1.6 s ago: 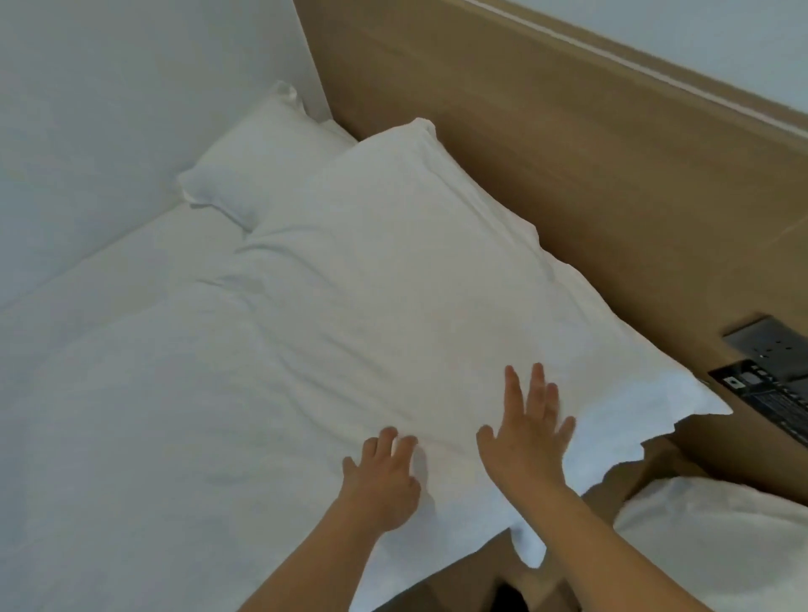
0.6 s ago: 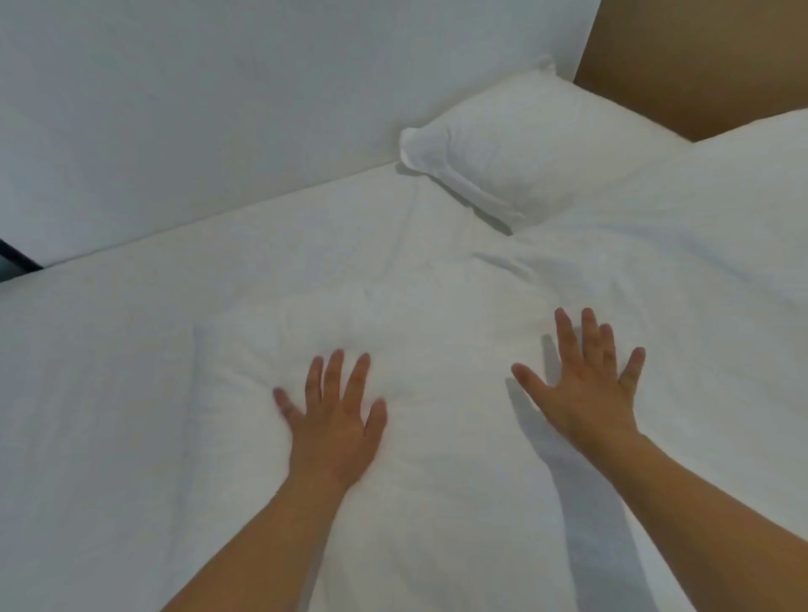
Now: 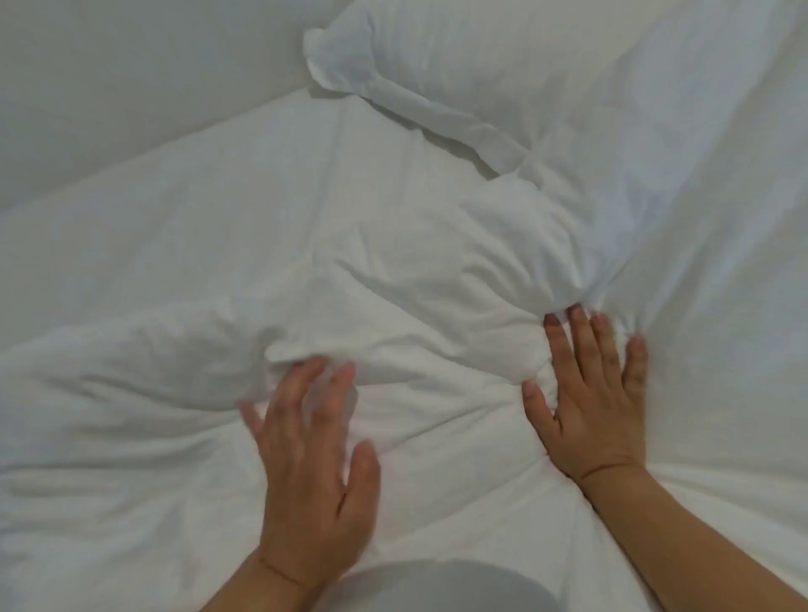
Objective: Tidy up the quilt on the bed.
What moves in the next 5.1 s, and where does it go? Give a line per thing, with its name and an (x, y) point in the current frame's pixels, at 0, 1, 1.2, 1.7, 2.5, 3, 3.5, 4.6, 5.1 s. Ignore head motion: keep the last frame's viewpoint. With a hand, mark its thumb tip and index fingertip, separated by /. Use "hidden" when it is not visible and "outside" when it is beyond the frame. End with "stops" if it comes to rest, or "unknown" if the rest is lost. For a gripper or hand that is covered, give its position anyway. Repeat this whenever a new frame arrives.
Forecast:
white folded quilt: (518, 442) (518, 442) (518, 442) (518, 442) (518, 442) outside outside outside (530, 528)
left hand: (378, 438)/(360, 356) (411, 349)/(405, 300) (401, 345)/(400, 292) (229, 343)/(238, 289) outside unknown
right hand: (532, 380)/(556, 319) (542, 374)/(558, 319) (546, 367)/(561, 313) (315, 450)/(372, 349) outside unknown

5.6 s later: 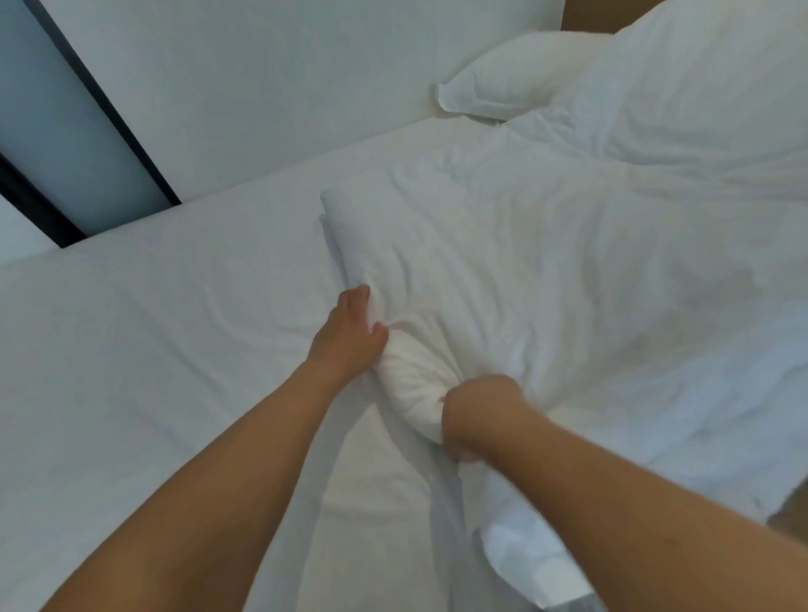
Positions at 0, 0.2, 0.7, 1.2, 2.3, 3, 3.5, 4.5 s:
white folded quilt: (593, 278) (605, 266) (595, 282) (650, 252) outside outside (439, 106) (440, 357)
left hand: (385, 323)/(366, 286) (377, 347)/(392, 274) (406, 290)/(419, 253) (434, 199)/(442, 192) unknown
right hand: (458, 428)/(470, 412) (531, 397)/(544, 392) (430, 392)/(471, 366) (606, 306)/(594, 306) unknown

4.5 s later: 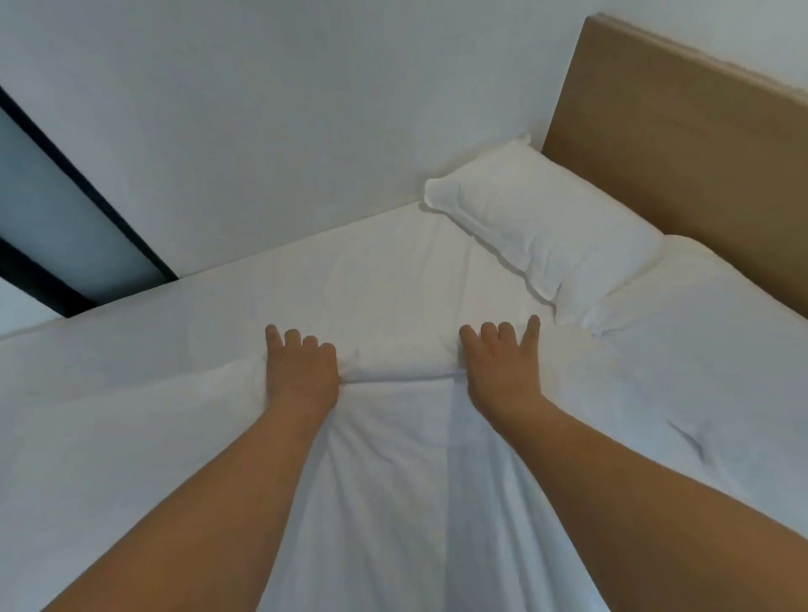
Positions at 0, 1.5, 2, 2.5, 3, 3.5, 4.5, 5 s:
white folded quilt: (391, 467) (335, 481) (349, 473) (350, 472) (330, 457) (331, 414) (330, 415) (338, 426)
left hand: (320, 370)/(324, 363) outside/(497, 581) outside outside (145, 594)/(109, 581) (208, 420)/(164, 418) (257, 396)/(244, 380) (236, 390)/(230, 396)
right hand: (486, 369)/(472, 335) outside/(604, 584) outside outside/(456, 603) (328, 521)/(340, 473) (331, 389)/(346, 354) (316, 389)/(333, 386) (305, 391)/(332, 396)

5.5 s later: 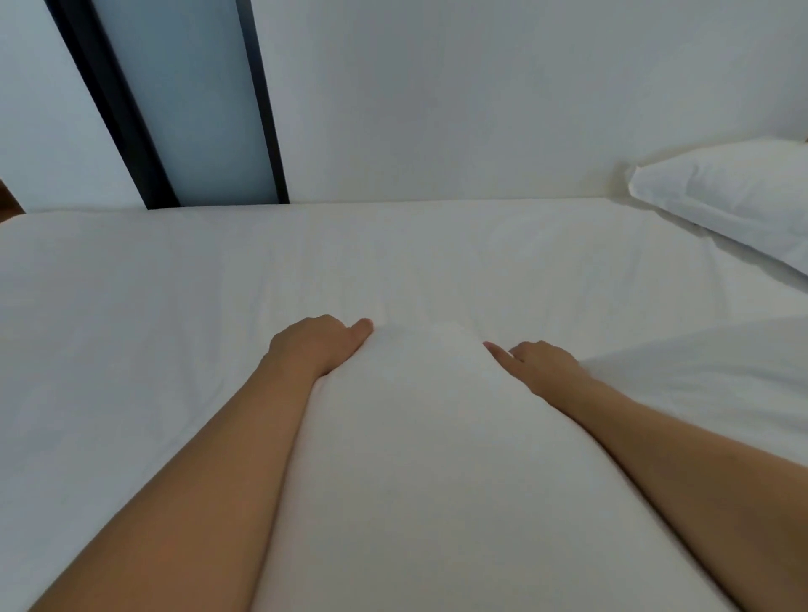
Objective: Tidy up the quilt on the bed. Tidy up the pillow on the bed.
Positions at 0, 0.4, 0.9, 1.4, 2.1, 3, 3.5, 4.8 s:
white folded quilt: (442, 480) (409, 449) (369, 423) (435, 424) (603, 340) stops
white pillow: (739, 199) (739, 199) (739, 199) (739, 199) (739, 199) (739, 199) (759, 298) (775, 278)
left hand: (365, 318)/(340, 343) (318, 251)/(288, 271) (236, 294)/(229, 308) (297, 227)/(287, 219) outside/(796, 456) outside (796, 264)/outside (775, 279)/outside
right hand: (484, 341)/(513, 376) (460, 270)/(501, 304) (368, 290)/(397, 308) (525, 242)/(518, 234) outside outside outside outside

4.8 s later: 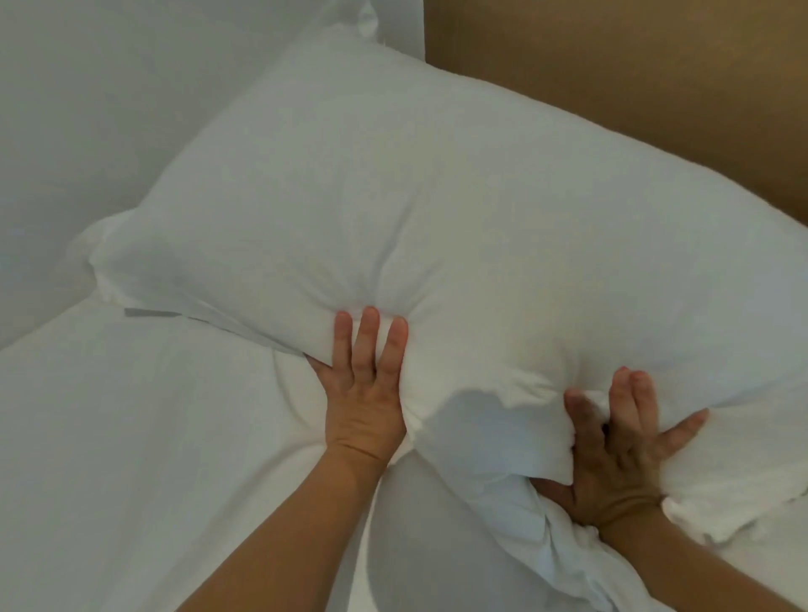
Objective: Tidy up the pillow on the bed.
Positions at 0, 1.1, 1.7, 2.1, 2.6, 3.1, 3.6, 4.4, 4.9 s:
white pillow: (467, 252) (453, 240) (464, 281) outside outside stops
white pillow: (773, 555) (773, 555) (773, 555) (773, 555) (773, 555) (773, 555) (773, 555) outside hidden
left hand: (409, 368)/(391, 314) (322, 316)/(328, 272) (274, 411)/(280, 397) unknown
right hand: (523, 439)/(566, 373) (410, 408)/(440, 344) (447, 462)/(483, 399) unknown

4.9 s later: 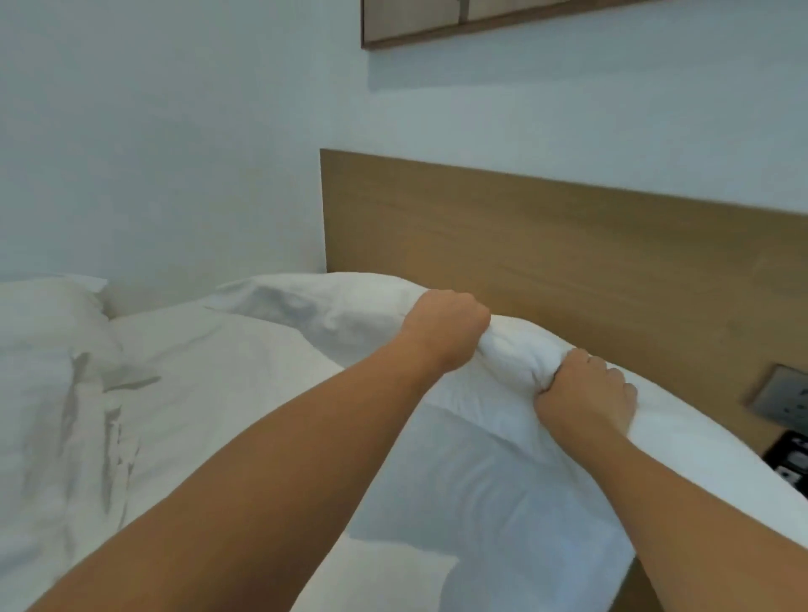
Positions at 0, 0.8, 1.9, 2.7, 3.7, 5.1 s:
white folded quilt: (50, 461) (50, 461) (50, 461) outside outside outside
white pillow: (518, 404) outside outside stops
left hand: (456, 322)/(464, 329) outside outside outside outside outside
right hand: (554, 384)/(566, 366) outside outside/(6, 411) (29, 565)/(86, 571) outside outside

